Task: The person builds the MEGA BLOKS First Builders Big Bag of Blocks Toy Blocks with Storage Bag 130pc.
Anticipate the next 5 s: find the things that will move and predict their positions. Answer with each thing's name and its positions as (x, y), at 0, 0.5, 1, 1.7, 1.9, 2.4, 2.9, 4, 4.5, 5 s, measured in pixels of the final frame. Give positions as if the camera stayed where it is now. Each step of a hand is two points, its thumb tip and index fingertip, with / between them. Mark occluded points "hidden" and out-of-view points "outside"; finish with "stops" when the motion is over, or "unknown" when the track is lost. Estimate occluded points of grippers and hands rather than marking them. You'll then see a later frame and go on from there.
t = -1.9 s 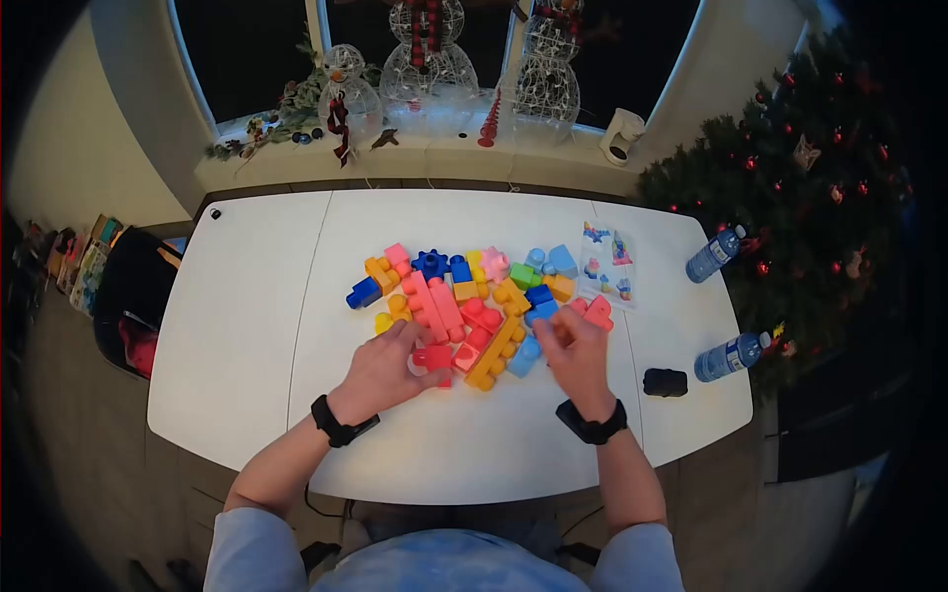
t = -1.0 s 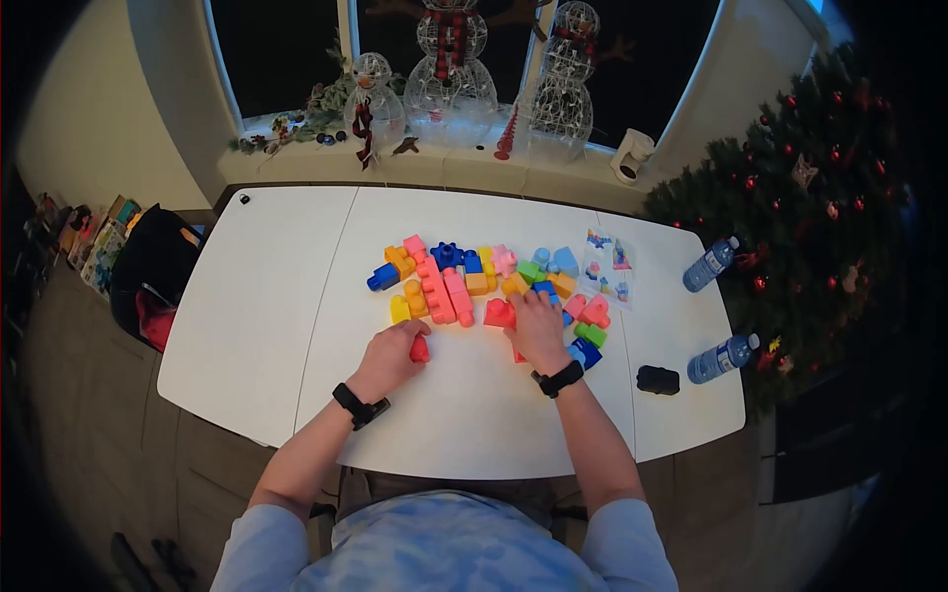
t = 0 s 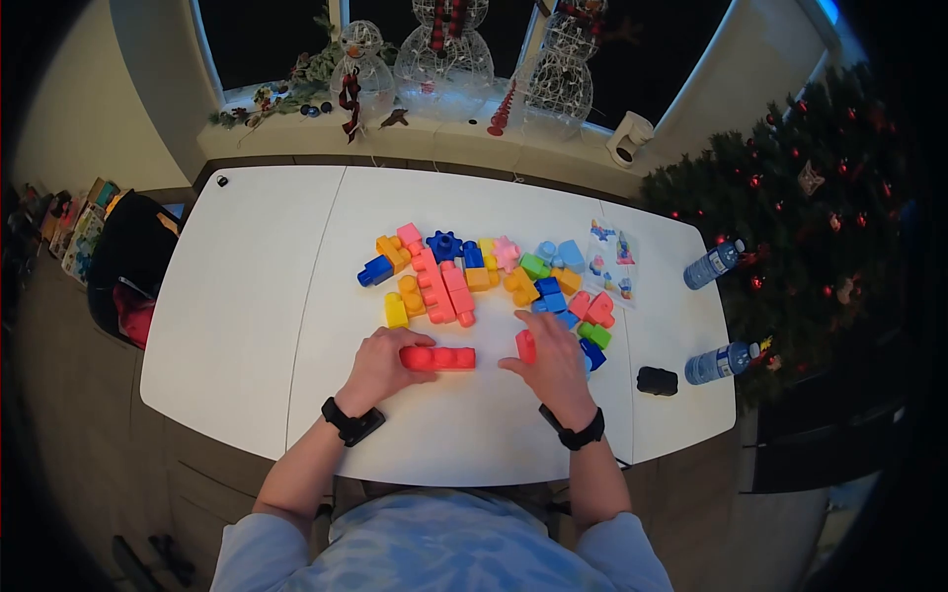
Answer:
red sloped block: (416, 358) (417, 356) (421, 367) (414, 373) (414, 373) (414, 373) (414, 373) (403, 373) (406, 373) (405, 388)
red sloped block: (526, 346) (513, 346) (488, 372) (498, 377) (498, 377) (498, 377) (498, 377) hidden hidden (508, 402)
long pink four-stud block: (432, 286) (432, 286) (432, 286) (432, 286) (432, 286) (436, 293) (487, 318) (450, 372) (448, 373) (458, 394)
long orange four-stud block: (556, 364) (556, 364) (556, 364) (556, 364) (556, 364) (556, 364) (556, 364) (556, 364) (556, 364) (537, 355)
left hand: (430, 372)/(428, 341) (434, 371)/(430, 344) (435, 383)/(434, 355) (422, 342)/(414, 303) (415, 266)/(422, 248) (413, 267)/(427, 265) (438, 309)/(440, 294) (431, 383)/(433, 350) (434, 384)/(433, 355) (431, 403)/(430, 373)
right hand: (502, 360)/(516, 314) (514, 353)/(523, 323) (485, 381)/(485, 359) (499, 384)/(510, 326) (531, 345)/(546, 309) (570, 330)/(578, 311) (541, 308)/(521, 300) (473, 380)/(467, 357) (478, 382)/(473, 361) (532, 358)/(552, 345)

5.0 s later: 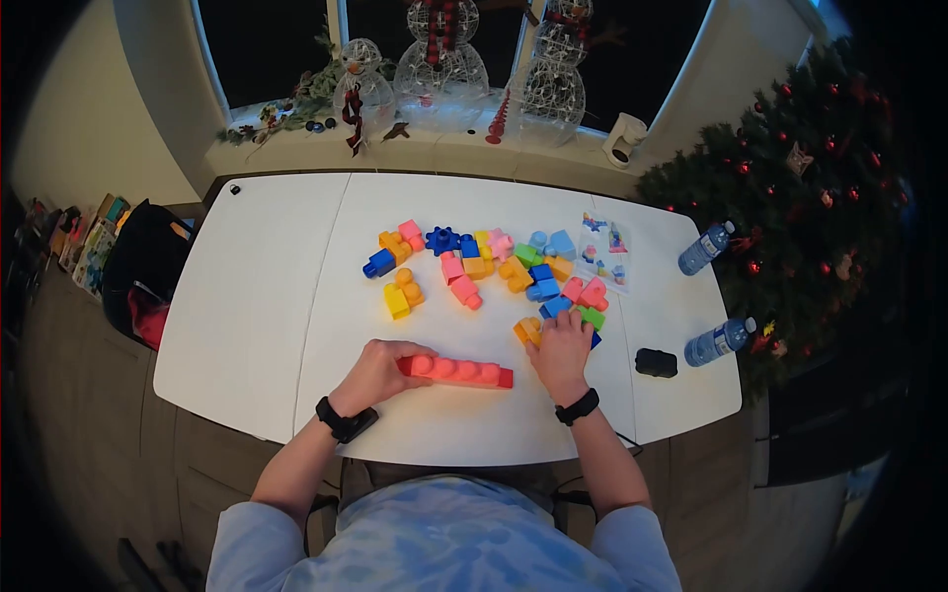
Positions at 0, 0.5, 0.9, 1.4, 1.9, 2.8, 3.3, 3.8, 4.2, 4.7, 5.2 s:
long orange four-stud block: (533, 337) (512, 346) (467, 342) (452, 352) (456, 352) stops
pink single-stud block: (467, 293) (467, 293) (467, 293) (467, 293) (467, 293) (472, 295) (426, 337) (433, 350) stops
pink single-stud block: (452, 266) (452, 266) (452, 266) (452, 266) (452, 266) (452, 266) (452, 266) (452, 266) (452, 266) (451, 267) (450, 290)
left hand: (431, 380)/(429, 351) (421, 379)/(420, 349) (420, 381)/(420, 350) (422, 381)/(420, 328) (421, 385)/(424, 339) (459, 295)/(481, 285) (426, 351)/(432, 322) (434, 383)/(446, 332) (431, 384)/(432, 337) stops
right hand: (528, 341)/(547, 327) (513, 361)/(519, 325) (479, 357)/(475, 326) (472, 359)/(461, 334) (487, 386)/(478, 344) (490, 383)/(480, 347) (491, 385)/(482, 348) (490, 385)/(481, 347) (501, 389)/(487, 344) (456, 273)/(457, 240) (452, 291)/(447, 273)

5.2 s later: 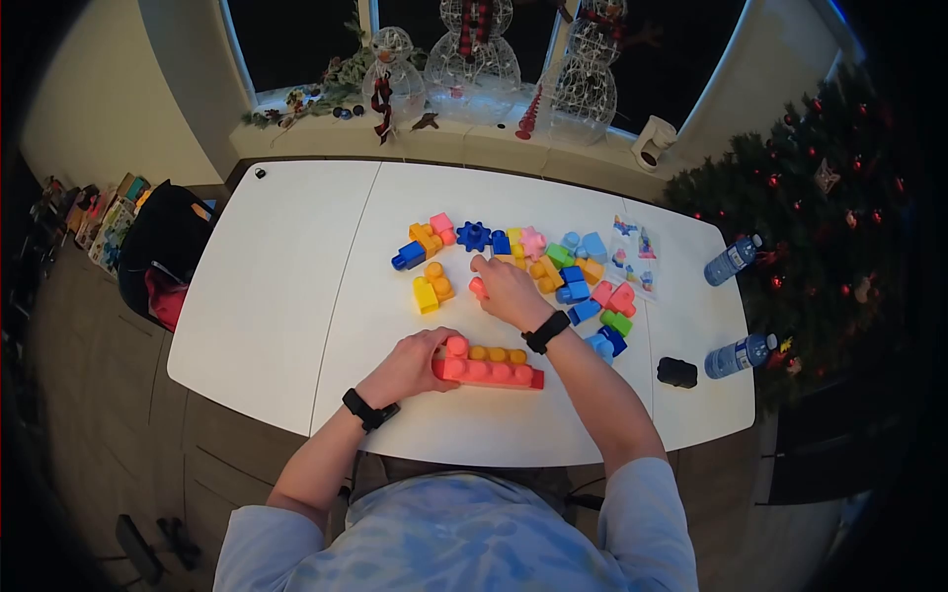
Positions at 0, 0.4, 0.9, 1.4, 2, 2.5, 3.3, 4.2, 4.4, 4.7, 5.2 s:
long orange four-stud block: (489, 354) (491, 354) (494, 355) (497, 356) (497, 355) (497, 354) (498, 352) (511, 354) (514, 355) stops
pink single-stud block: (480, 287) (482, 342) stops
pink single-stud block: (443, 228) (443, 228) (443, 228) (443, 228) (441, 234) (457, 264) (506, 308) (502, 349) stops
right hand: (482, 288)/(478, 269) (482, 351)/(483, 326) (481, 344)/(480, 337) (508, 296)/(504, 286) (455, 237)/(429, 218) (469, 255)/(452, 232) (505, 324)/(494, 299) (501, 349)/(500, 339) (499, 352)/(495, 339) (607, 266)/(610, 248) (596, 297)/(600, 281)

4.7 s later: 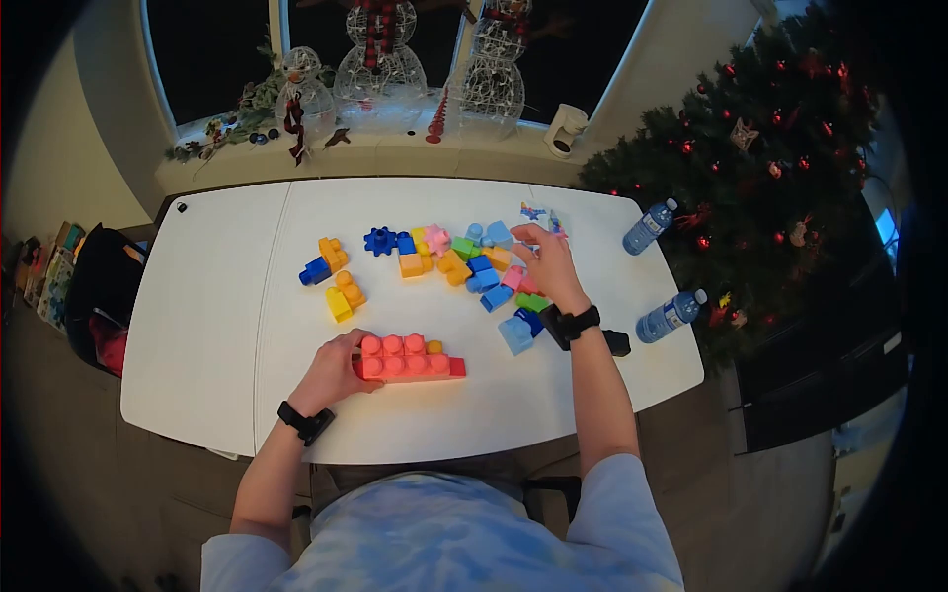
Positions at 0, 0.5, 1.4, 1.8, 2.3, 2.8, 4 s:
pink single-stud block: (512, 278) (513, 278) (437, 341) (436, 342) (436, 338) (436, 335) (415, 339)
orange two-stud block: (453, 268) (453, 268) (453, 268) (453, 268) (447, 266) (448, 269) (395, 349)
right hand: (508, 249)/(509, 231) (508, 283)/(512, 266) (437, 343)/(433, 324) (436, 343)/(427, 330) (448, 257)/(446, 249) (449, 271)/(443, 255) (391, 373)/(389, 328)

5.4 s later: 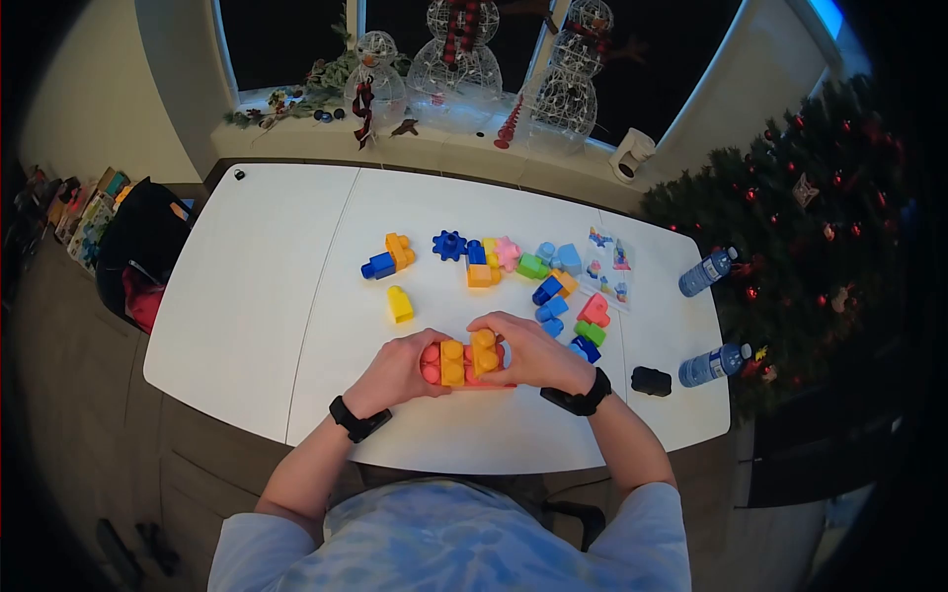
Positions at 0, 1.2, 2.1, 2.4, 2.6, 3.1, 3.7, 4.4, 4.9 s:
orange single-stud block: (483, 275) (483, 275) (481, 276) (483, 287) (486, 290) (429, 352) stops
orange single-stud block: (564, 281) (564, 281) (564, 281) (564, 281) (564, 281) (564, 281) (564, 281) (565, 278) (506, 344)
orange two-stud block: (400, 250) (400, 250) (452, 272) stops
yellow single-stud block: (400, 305) (400, 305) (400, 305) (430, 307) (447, 315) stops
dark blue single-stud block: (379, 266) (379, 266) (424, 277) (425, 277) (432, 285) stops
left hand: (449, 389)/(445, 340) (403, 316)/(395, 279) (425, 307)/(424, 241) (428, 311)/(424, 248) (421, 302)/(414, 247) (436, 391)/(427, 335) (432, 387)/(425, 345) (440, 391)/(434, 331) (438, 390)/(431, 344)
right hand: (481, 376)/(472, 329) (520, 354)/(532, 301) (491, 275)/(489, 266) (497, 285)/(493, 275) (493, 292)/(493, 274) (432, 354)/(419, 338) (478, 306)/(473, 275) (565, 286)/(560, 269) (507, 353)/(508, 323)

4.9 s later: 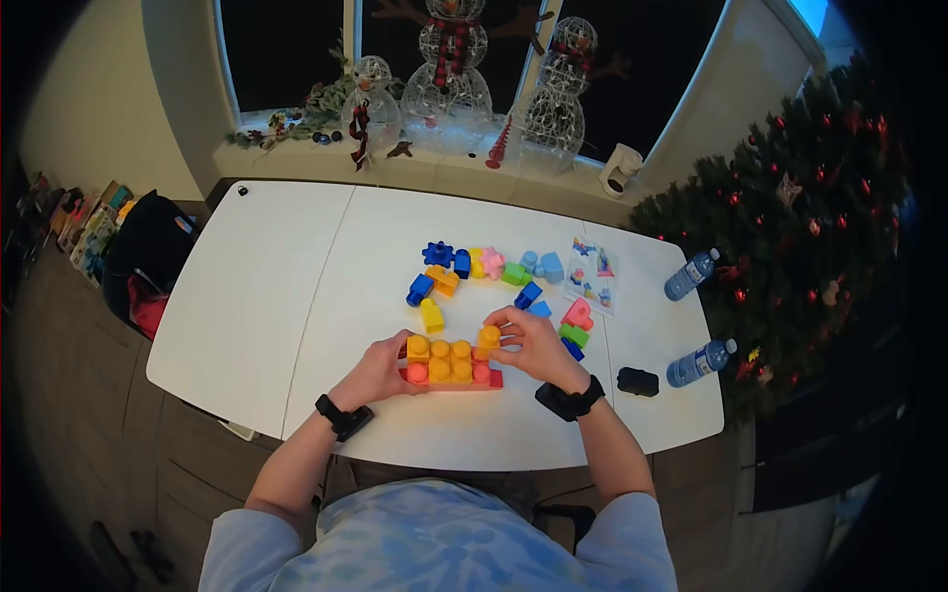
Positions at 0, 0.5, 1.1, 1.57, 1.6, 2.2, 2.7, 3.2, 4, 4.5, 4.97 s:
red sloped block: (404, 374) (403, 375) (404, 374) (403, 374) (402, 375) (402, 375) (402, 373) (401, 374) (383, 373) stops
long pink four-stud block: (449, 383) (449, 384) (449, 383) (448, 385) (448, 385) (447, 386) (448, 386) (445, 386) (428, 383) (438, 374) (436, 375)
orange two-stud block: (440, 361) (439, 362) (439, 362) (439, 363) (439, 363) (439, 364) (437, 367) (437, 372) (419, 369) (428, 361) (429, 361)
orange two-stud block: (461, 361) (461, 363) (461, 363) (460, 363) (460, 363) (460, 365) (459, 372) (459, 375) (441, 370) (451, 362) (452, 365)
orange single-stud block: (418, 349) (417, 349) (417, 348) (417, 349) (417, 349) (418, 349) (416, 349) (417, 348) (397, 346) (407, 337) hidden
orange single-stud block: (487, 340) (482, 348) (483, 349) (483, 352) (483, 352) (484, 353) hidden hidden (464, 351) (473, 338) hidden
orange two-stud block: (443, 280) (443, 280) (443, 280) (441, 280) (439, 279) (482, 314) (450, 340) (446, 348) (432, 347) (441, 336) (433, 334)
yellow single-stud block: (431, 315) (431, 315) (431, 315) (431, 315) (431, 315) (431, 315) (431, 315) (431, 315) (432, 318) (464, 283) (408, 328)
left hand: (426, 386)/(419, 343) (424, 386)/(419, 344) (424, 386)/(418, 344) (423, 387)/(418, 342) (423, 387)/(418, 343) (423, 387)/(420, 343) (426, 385)/(420, 344) (424, 385)/(419, 344) (406, 386)/(403, 344) (416, 378)/(414, 331) (413, 351)/(410, 314)
right hand: (488, 348)/(489, 321) (485, 356)/(483, 334) (487, 351)/(486, 332) (445, 284)/(446, 268) (444, 284)/(445, 267) (481, 327)/(485, 301) (453, 346)/(439, 320) (450, 353)/(445, 342) (422, 311)/(422, 289) (461, 294)/(464, 262) (411, 336)/(409, 308)

